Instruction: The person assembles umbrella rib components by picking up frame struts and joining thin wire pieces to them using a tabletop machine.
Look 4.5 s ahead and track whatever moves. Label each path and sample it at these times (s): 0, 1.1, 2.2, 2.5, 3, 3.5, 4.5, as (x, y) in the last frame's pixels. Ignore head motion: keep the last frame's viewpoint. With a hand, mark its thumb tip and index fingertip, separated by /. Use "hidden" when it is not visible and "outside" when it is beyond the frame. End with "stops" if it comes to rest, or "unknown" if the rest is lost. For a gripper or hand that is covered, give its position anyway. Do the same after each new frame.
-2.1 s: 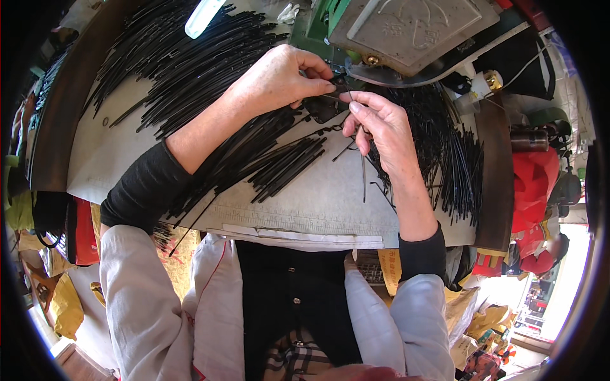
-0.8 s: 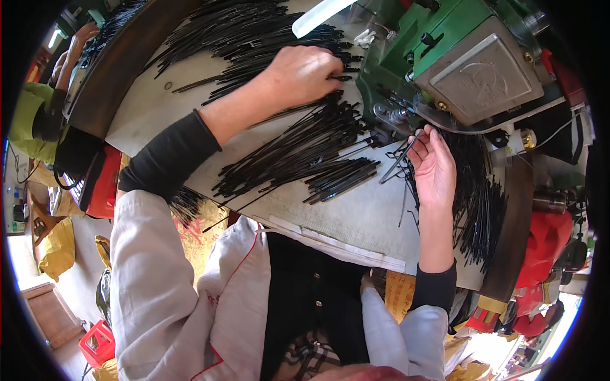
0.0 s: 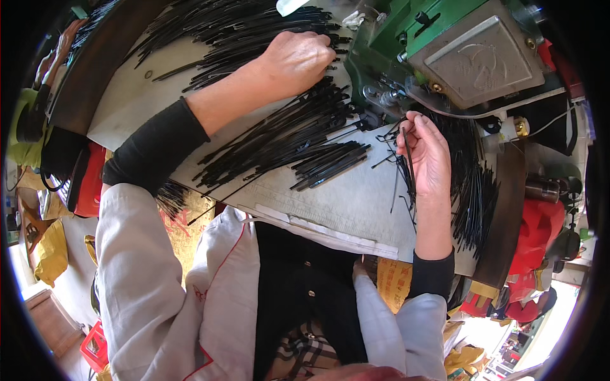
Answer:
short black strut: (409, 160) (396, 166) (395, 168) (393, 165) (387, 112) (408, 109) (409, 101)
long black umbrella rib: hidden hidden (329, 114) (329, 110) (352, 119) (386, 103) (397, 91)
right hand: (421, 118)/(408, 116) (391, 119)/(380, 110) (389, 122)/(377, 114) (389, 122)/(374, 115) (391, 125)/(381, 122) (420, 112)/(410, 107) (433, 109)/(429, 102)

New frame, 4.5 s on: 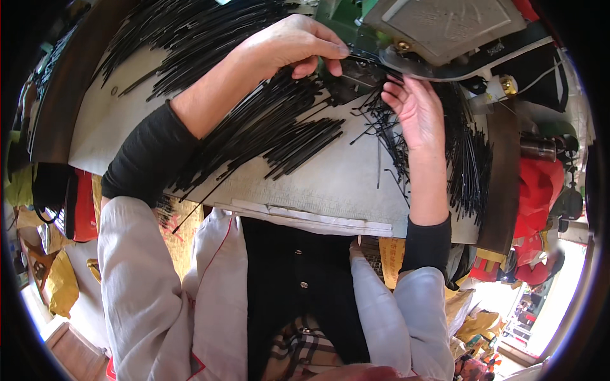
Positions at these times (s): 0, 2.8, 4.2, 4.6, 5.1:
short black strut: (381, 70) (363, 159) (361, 173) (361, 172) (361, 166)
long black umbrella rib: (367, 61) (358, 130) (355, 139) (356, 141) (358, 132)
thin black rod with end fitting: hidden hidden (243, 116) (256, 117) hidden
left hand: (347, 52)/(343, 55) (320, 85)/(324, 81) (343, 66)/(351, 67) (347, 67)/(352, 65) (356, 63)/(359, 60)
right hand: (410, 75)/(404, 68) (536, 295)/(561, 264) (347, 109)/(342, 112) (350, 106)/(344, 110) (359, 94)/(348, 97)

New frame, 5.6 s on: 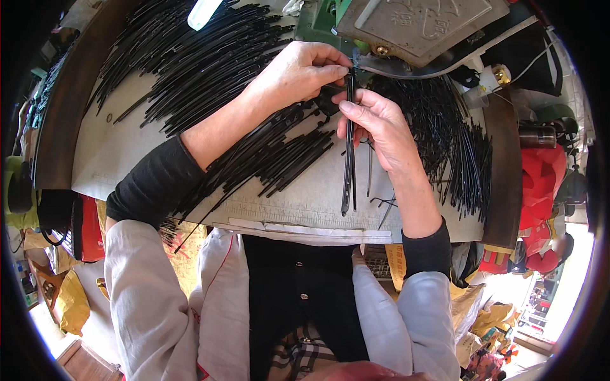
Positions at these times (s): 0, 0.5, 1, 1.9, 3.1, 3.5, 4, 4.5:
long black umbrella rib: (349, 143) (350, 143) (351, 142) (357, 141) (342, 143) (342, 144) (336, 135) (343, 137)
thin black rod with end fitting: hidden hidden hidden hidden (302, 146) (300, 148) (297, 138) (321, 141)
left hand: (345, 70)/(348, 63) (343, 69)/(346, 67) (340, 68)/(344, 64) (342, 68)/(346, 65) (346, 76)/(341, 81) (348, 76)/(343, 84) (346, 68)/(337, 82) (351, 73)/(348, 87)
right hand: (346, 102)/(335, 103) (347, 100)/(335, 103) (346, 100)/(335, 101) (351, 101)/(338, 101) (352, 93)/(348, 97) (353, 93)/(348, 94) (350, 83)/(345, 86) (357, 82)/(353, 84)

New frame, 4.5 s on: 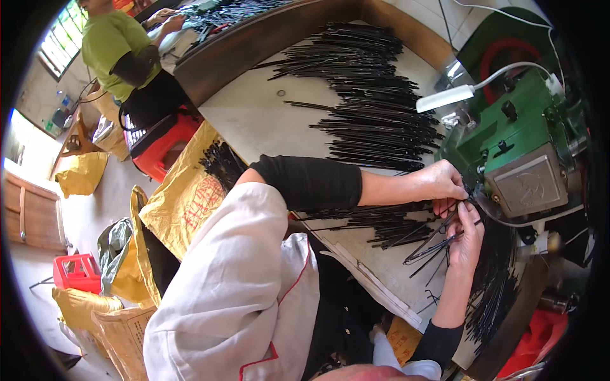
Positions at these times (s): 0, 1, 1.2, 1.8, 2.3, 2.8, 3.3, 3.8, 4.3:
short black strut: (429, 259) (426, 260) (426, 263) (426, 260) (430, 260) (429, 263) (452, 276) (474, 318) hidden
long black umbrella rib: (434, 234) (431, 235) (432, 238) (430, 230) (430, 229) (432, 232) (447, 256) (496, 273) hidden
thin black rod with end fitting: (419, 229) (416, 230) (413, 233) (414, 225) (411, 223) (413, 221) (426, 264) hidden hidden
left hand: (464, 195)/(457, 203) (463, 196)/(456, 204) (465, 200)/(457, 206) (462, 194)/(454, 199) (462, 191)/(454, 197) (463, 192)/(454, 199) (464, 197)/(452, 201) (456, 210)/(444, 210) (419, 225)/(418, 212)
right hand: (464, 203)/(459, 203) (461, 204)/(455, 206) (462, 207)/(455, 208) (459, 205)/(450, 208) (461, 202)/(452, 206) (460, 203)/(452, 205) (464, 211)/(449, 218) (493, 275)/(485, 268) (496, 272)/(502, 267)

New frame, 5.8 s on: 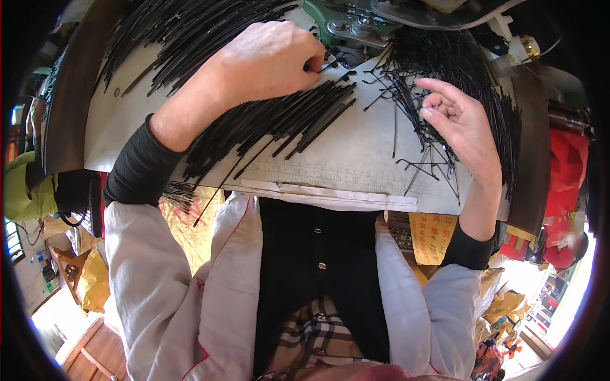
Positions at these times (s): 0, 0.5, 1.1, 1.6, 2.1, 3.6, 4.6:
short black strut: hidden hidden hidden hidden hidden (320, 51) (342, 40)
thin hooked wire: hidden (367, 82) (371, 79) (371, 80) (370, 80) (364, 54) (380, 42)
bunch of thin black rods: (253, 114) (253, 114) (245, 105) (236, 106) (238, 104) stops
left hand: (311, 71)/(309, 61) (301, 75)/(294, 69) (289, 62)/(290, 50) (302, 57)/(301, 46) (300, 54)/(298, 43) (344, 32)/(347, 42) (363, 24)/(356, 37)
right hand: (427, 111)/(419, 86) (386, 103)/(376, 82) (384, 96)/(372, 78) (383, 94)/(373, 79) (382, 94)/(372, 78) (380, 76)/(363, 65) (392, 58)/(374, 48)

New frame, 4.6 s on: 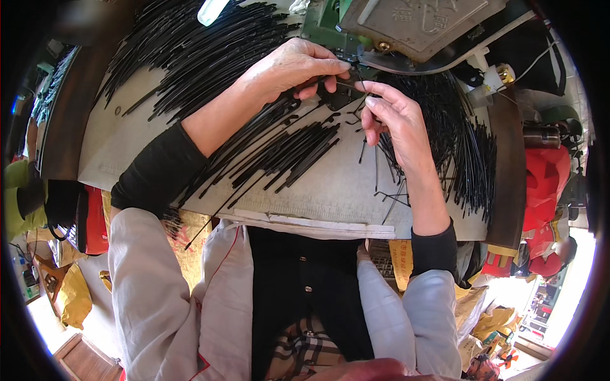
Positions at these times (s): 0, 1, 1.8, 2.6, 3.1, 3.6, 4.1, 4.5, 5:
short black strut: (329, 82) hidden (380, 111) (382, 135) (382, 137) (380, 138) (377, 138) (377, 141) (357, 149)
thin hooked wire: (362, 84) hidden hidden hidden hidden hidden hidden hidden (350, 80)
long black umbrella rib: hidden hidden hidden hidden hidden hidden (214, 101) (218, 90) (264, 93)
left hand: (349, 68)/(342, 79) (357, 88)/(355, 98) (278, 66)/(274, 70) (275, 96)/(264, 86) (263, 91)/(256, 88) (254, 77)/(250, 73) (250, 72)/(247, 65) (254, 66)/(250, 58) (307, 81)/(306, 64)
right hand: (372, 99)/(357, 89) (410, 85)/(398, 72) (390, 84)/(375, 78) (385, 89)/(368, 86) (383, 88)/(366, 88) (382, 89)/(365, 89) (377, 92)/(360, 92) (373, 92)/(357, 93) (342, 101)/(331, 101)

